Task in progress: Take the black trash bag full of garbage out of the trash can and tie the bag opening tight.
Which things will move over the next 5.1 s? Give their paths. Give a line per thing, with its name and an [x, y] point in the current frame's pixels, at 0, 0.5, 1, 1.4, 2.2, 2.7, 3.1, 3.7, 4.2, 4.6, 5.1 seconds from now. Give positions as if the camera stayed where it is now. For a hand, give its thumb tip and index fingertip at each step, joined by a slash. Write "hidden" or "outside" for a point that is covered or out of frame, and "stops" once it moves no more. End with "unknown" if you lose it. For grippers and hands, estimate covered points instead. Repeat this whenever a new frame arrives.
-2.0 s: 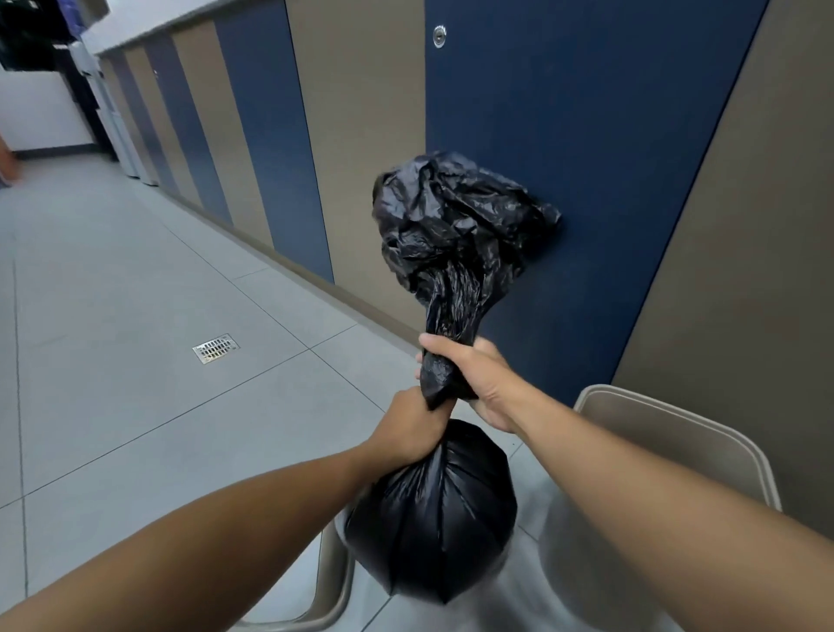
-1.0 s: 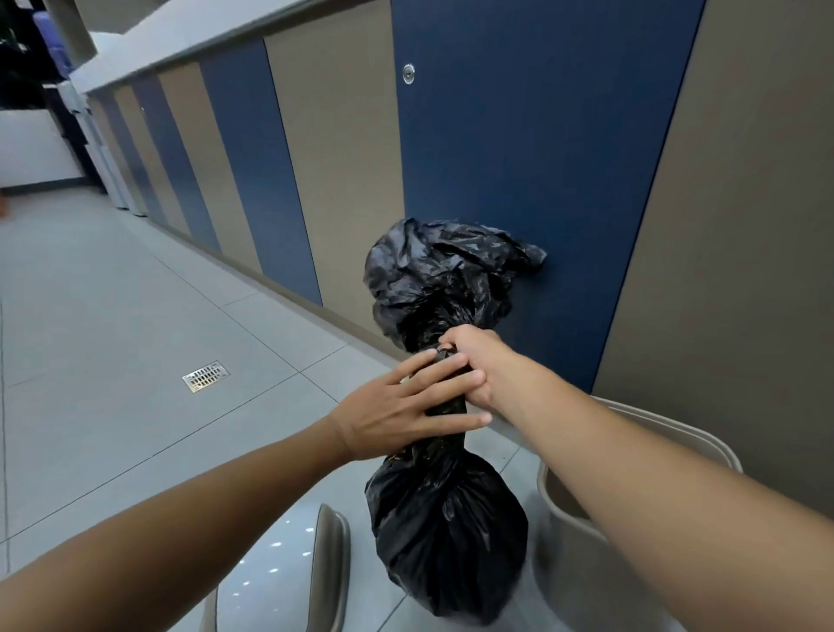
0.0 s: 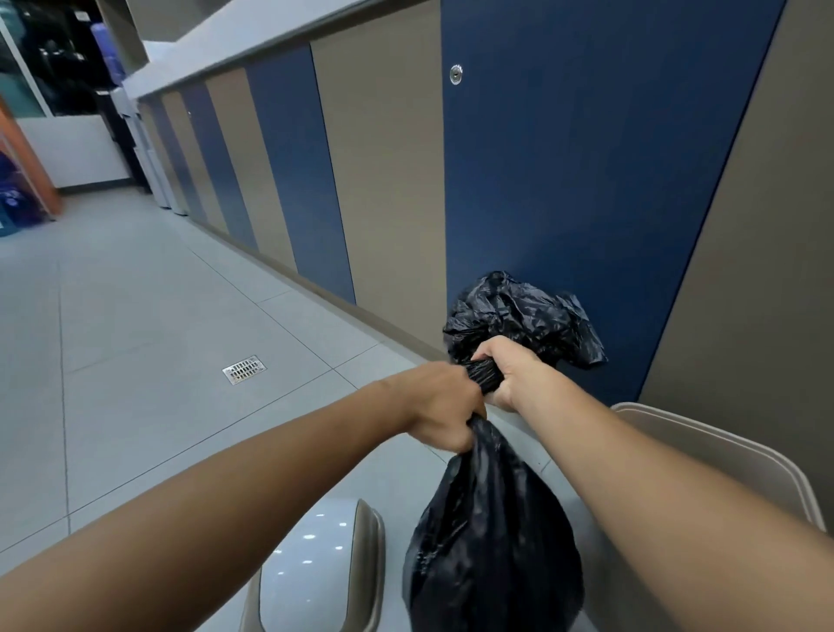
full black trash bag: [493, 515] [491, 476] [462, 478] [447, 471] [438, 424] [441, 401] [437, 423] [432, 440] [436, 426] [441, 438] [437, 438]
left hand: [459, 430]/[446, 424] [463, 420]/[452, 437] [430, 409]/[413, 420] [459, 386]/[454, 396] [424, 342]/[468, 343] [441, 336]/[474, 351] [417, 357]/[460, 381] [409, 361]/[462, 401] [415, 364]/[456, 386] [434, 390]/[472, 403] [427, 392]/[461, 397]
right hand: [473, 370]/[479, 361] [474, 372]/[475, 364] [447, 362]/[460, 358] [485, 351]/[490, 351] [484, 333]/[490, 341] [463, 356]/[481, 365] [471, 369]/[499, 401] [432, 433]/[440, 378] [421, 427]/[437, 387] [445, 414]/[455, 393] [437, 405]/[447, 392]

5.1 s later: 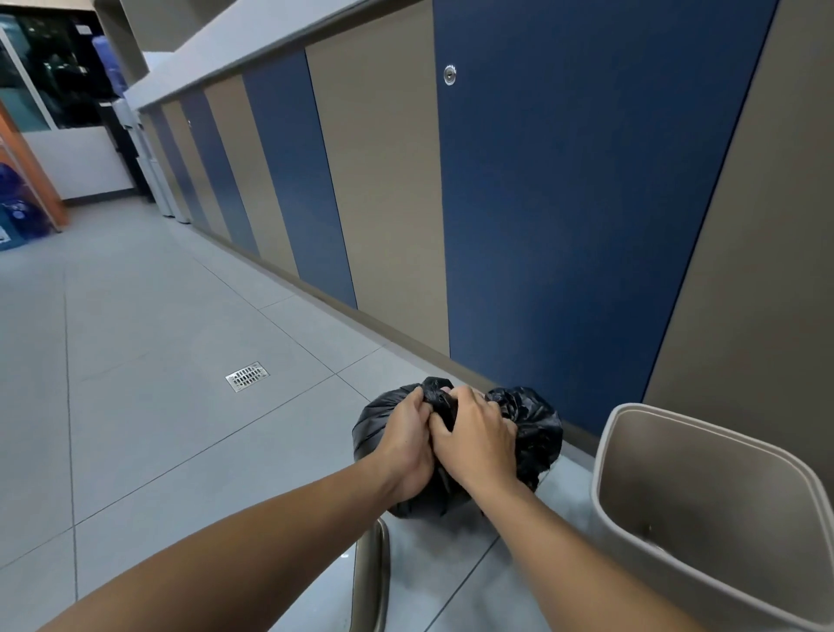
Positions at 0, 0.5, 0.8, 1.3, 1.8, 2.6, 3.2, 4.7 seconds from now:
full black trash bag: [438, 443] [421, 415] [442, 418] [447, 427] [448, 426] [501, 417] [464, 457] [419, 456]
left hand: [426, 397]/[462, 401] [440, 381]/[464, 393] [452, 374]/[483, 385] [459, 386]/[468, 395] [453, 410]/[451, 410] [459, 422]/[446, 400] [449, 393]/[451, 389] [413, 409]/[412, 410]
right hand: [437, 410]/[447, 396] [475, 393]/[458, 384] [490, 396]/[478, 362] [480, 401]/[481, 376] [436, 448]/[420, 386] [482, 418]/[482, 405] [447, 432]/[476, 401] [424, 442]/[440, 410]

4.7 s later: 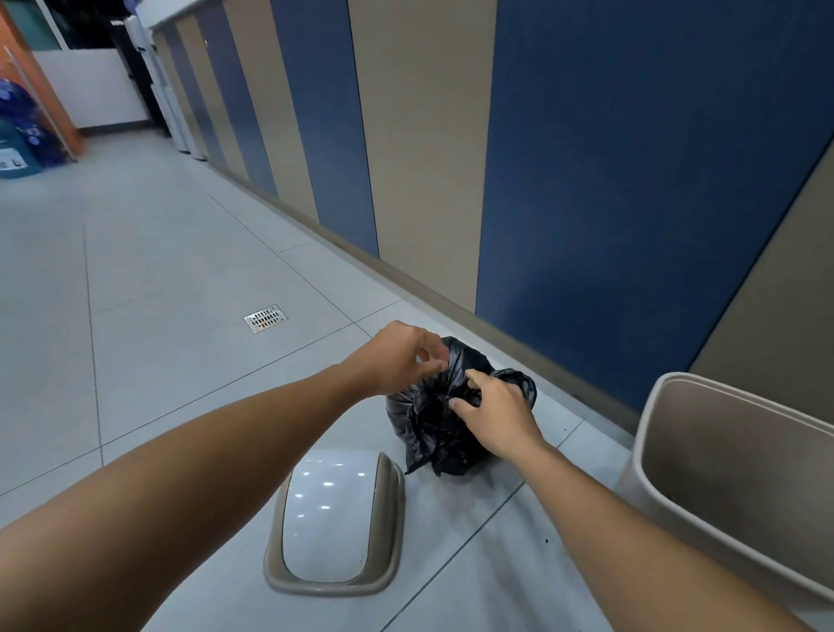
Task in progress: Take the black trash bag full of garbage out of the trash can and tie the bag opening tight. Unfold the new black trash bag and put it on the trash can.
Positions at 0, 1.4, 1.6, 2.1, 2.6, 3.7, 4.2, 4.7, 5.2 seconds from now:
full black trash bag: [446, 408] [565, 416] stops
left hand: [444, 360]/[442, 361] outside outside unknown
right hand: [452, 395]/[469, 364] outside outside unknown

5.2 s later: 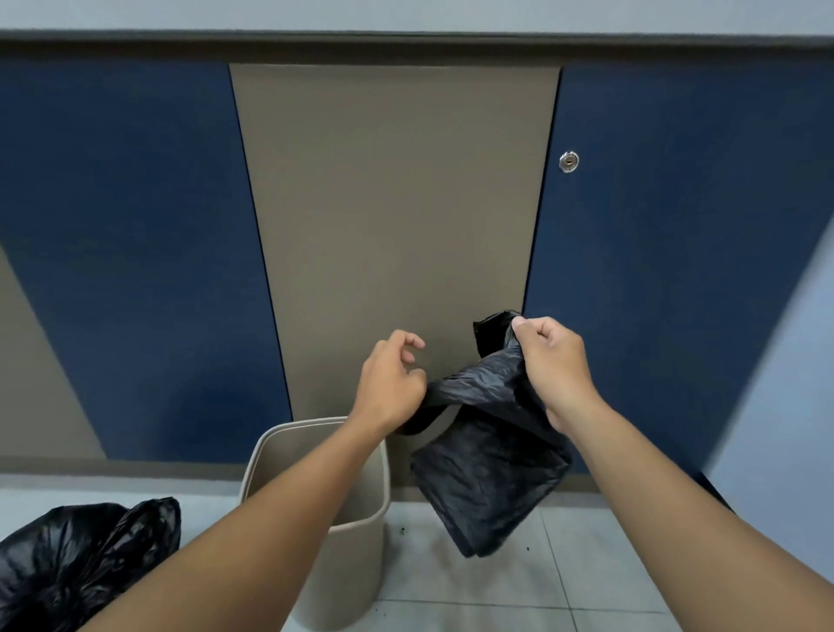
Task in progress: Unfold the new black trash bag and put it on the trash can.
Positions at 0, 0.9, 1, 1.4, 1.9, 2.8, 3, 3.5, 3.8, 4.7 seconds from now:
new empty black trash bag: [493, 443] [496, 441] [489, 437] [504, 412] [513, 375] [523, 489] [521, 492] [502, 480] [493, 481] [493, 516]
left hand: [410, 373]/[426, 352] [470, 383]/[471, 386] [470, 376]/[473, 380] [493, 311]/[511, 319] [503, 278]/[532, 290] [379, 340]/[397, 334] [374, 338]/[387, 341] [402, 317]/[414, 325] [391, 305]/[382, 331] [453, 352]/[444, 354]
right hand: [518, 318]/[513, 343] [633, 328]/[622, 333] [624, 332]/[616, 330] [540, 313]/[545, 322] [485, 361]/[503, 294] [598, 376]/[601, 383] [605, 382]/[612, 400] [609, 347]/[597, 361] [628, 320]/[615, 336] [594, 355]/[588, 333]

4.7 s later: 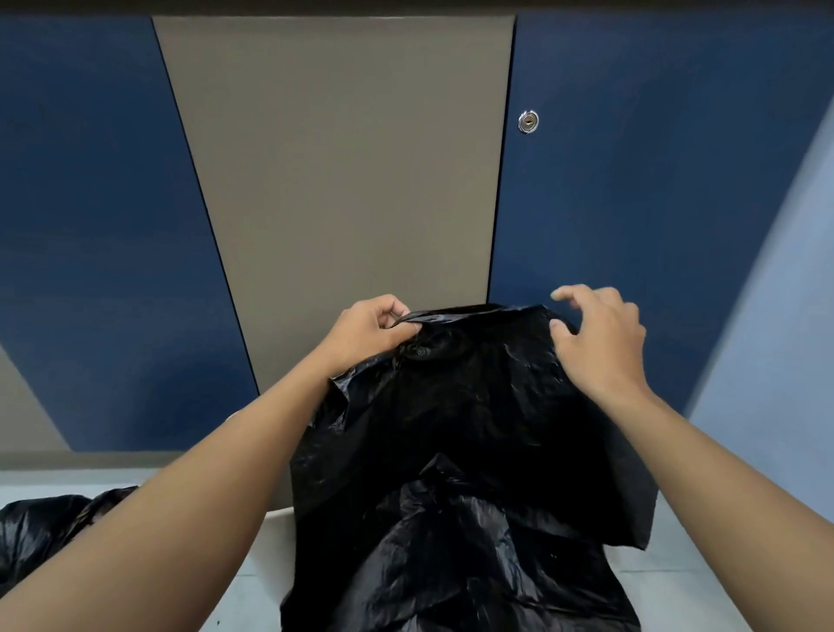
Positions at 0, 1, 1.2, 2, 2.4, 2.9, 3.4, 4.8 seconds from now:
new empty black trash bag: [463, 489] [449, 496] [442, 503] [459, 519] [456, 515] [455, 505] [468, 513] [425, 517]
left hand: [415, 326]/[406, 328] [377, 281]/[375, 294] [365, 281]/[365, 291] [388, 370]/[380, 388] [414, 428]/[424, 350] [328, 347]/[322, 362] [397, 372]/[395, 323] [369, 360]/[375, 370]
right hand: [557, 323]/[551, 301] [494, 514]/[490, 511] [511, 598]/[495, 588] [525, 432]/[572, 378] [539, 427]/[534, 391] [583, 416]/[562, 399] [597, 395]/[608, 425] [509, 401]/[504, 414]

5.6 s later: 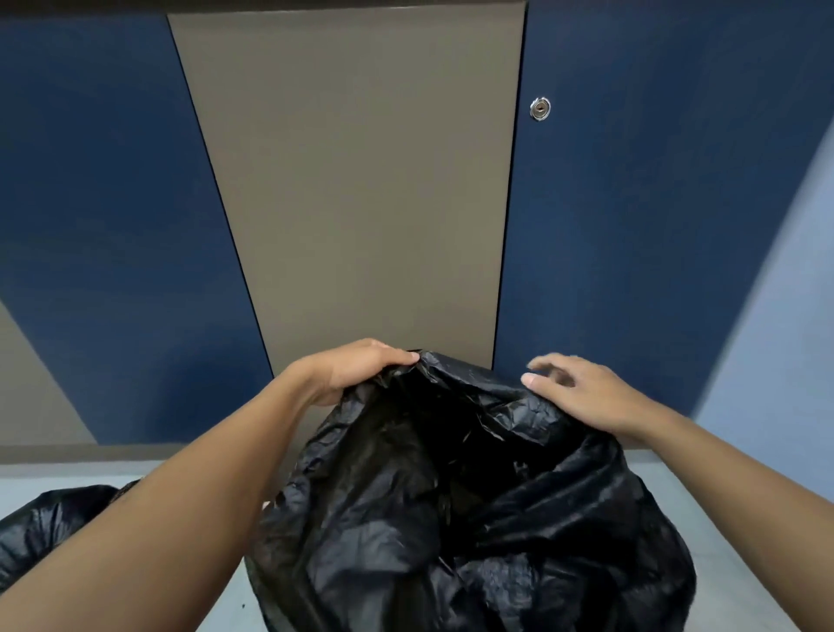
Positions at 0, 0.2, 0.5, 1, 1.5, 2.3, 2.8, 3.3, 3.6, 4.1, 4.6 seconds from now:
new empty black trash bag: [463, 508] [471, 508] [496, 507] [511, 503] [485, 502] [458, 509] [458, 519] [495, 502] [464, 518] [510, 505] [500, 503]
left hand: [419, 361]/[420, 389] [434, 351]/[448, 378] [458, 332]/[443, 384] [432, 379]/[440, 388] [414, 364]/[424, 376] [429, 368]/[428, 388] [459, 390]/[445, 402] [385, 363]/[378, 389] [406, 358]/[408, 376] [405, 390]/[400, 380] [405, 341]/[406, 366]
right hand: [524, 372]/[522, 371] [465, 384]/[453, 344] [517, 355]/[521, 369] [545, 376]/[553, 370] [464, 375]/[458, 330] [509, 346]/[504, 360] [500, 366]/[497, 370] [514, 346]/[504, 353] [468, 363]/[438, 354] [533, 375]/[520, 380] [505, 362]/[513, 403]

